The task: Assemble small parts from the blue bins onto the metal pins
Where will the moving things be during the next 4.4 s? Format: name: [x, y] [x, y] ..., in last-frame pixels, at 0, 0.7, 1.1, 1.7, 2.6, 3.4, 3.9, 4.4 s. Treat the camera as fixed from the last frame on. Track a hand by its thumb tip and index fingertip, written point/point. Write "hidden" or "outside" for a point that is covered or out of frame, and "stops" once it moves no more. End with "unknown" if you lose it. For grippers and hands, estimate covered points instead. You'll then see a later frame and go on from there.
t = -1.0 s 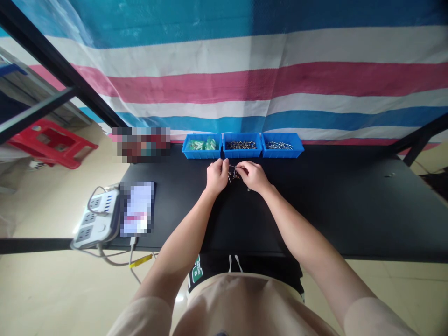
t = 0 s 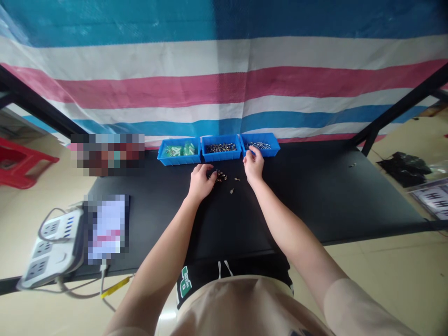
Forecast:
silver metal pin: hidden hidden hidden hidden [219, 174] [218, 170] [218, 169] [249, 144]

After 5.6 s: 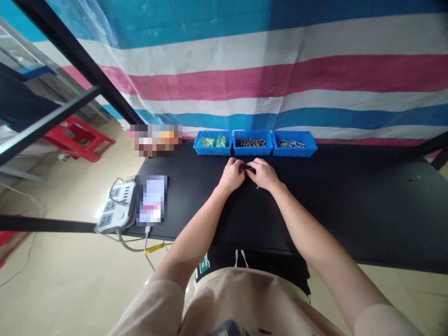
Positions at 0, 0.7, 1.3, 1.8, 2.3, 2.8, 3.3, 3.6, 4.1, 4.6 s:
left hand: [240, 168]/[245, 164] [239, 169]/[236, 170] [242, 169]/[240, 169] stops

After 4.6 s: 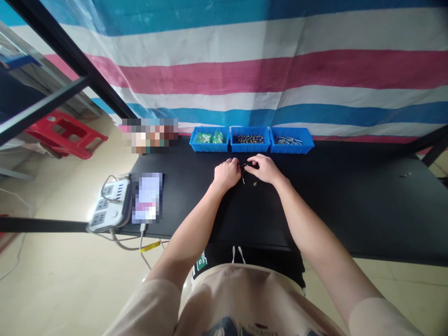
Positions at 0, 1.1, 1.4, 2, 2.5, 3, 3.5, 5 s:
silver metal pin: [244, 180] [244, 180] [244, 180] [244, 180] [244, 180] [245, 171] [246, 161] [247, 161]
left hand: [239, 166]/[237, 165] [239, 166]/[237, 165] [239, 166]/[238, 165] [239, 165]/[237, 165] [235, 163]/[237, 163] [236, 163]/[238, 163] [236, 159]/[237, 157] [241, 157]/[236, 169]
right hand: [246, 167]/[246, 162] [251, 185]/[247, 166] [251, 186]/[245, 163] [253, 168]/[251, 158] [246, 177]/[246, 177] [241, 179]/[249, 181] [247, 163]/[249, 169] [249, 160]/[249, 168]

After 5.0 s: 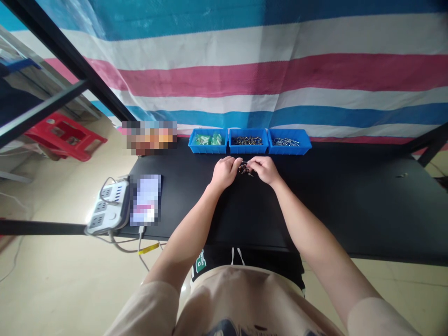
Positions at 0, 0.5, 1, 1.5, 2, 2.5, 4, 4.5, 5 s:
silver metal pin: [245, 162] [276, 138] hidden hidden hidden hidden hidden hidden hidden
left hand: [240, 158]/[234, 171] [239, 157]/[238, 161] [241, 162]/[238, 157] [236, 165]/[234, 164] [237, 165]/[237, 166] [236, 167]/[239, 167] [237, 158]/[240, 160] [237, 159]/[240, 159] [241, 162]/[241, 161]
right hand: [248, 162]/[248, 169] [276, 140]/[272, 143] [259, 151]/[260, 142] [240, 167]/[241, 158] [240, 172]/[238, 166] [241, 170]/[237, 167] [241, 165]/[240, 168] [242, 163]/[241, 167] [244, 160]/[242, 164]

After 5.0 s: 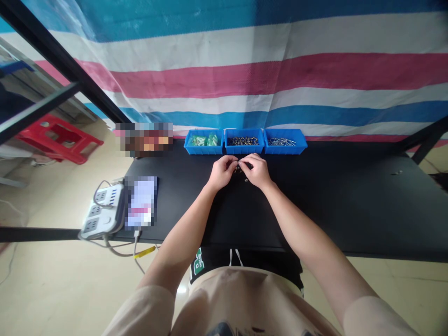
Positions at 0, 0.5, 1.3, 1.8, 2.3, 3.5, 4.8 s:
right hand: [240, 161]/[238, 165] [239, 162]/[237, 157] [238, 165]/[241, 144] [241, 161]/[252, 141] [241, 164]/[246, 147] [240, 169]/[237, 168] [241, 169]/[238, 170]

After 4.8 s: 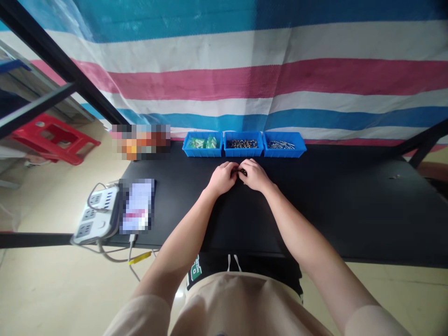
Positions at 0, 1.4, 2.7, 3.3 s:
left hand: [234, 174]/[239, 168] [236, 167]/[237, 166] [232, 166]/[233, 160] [235, 169]/[235, 164]
right hand: [240, 172]/[237, 173] [238, 169]/[234, 160] [240, 166]/[245, 145] [243, 162]/[251, 142]

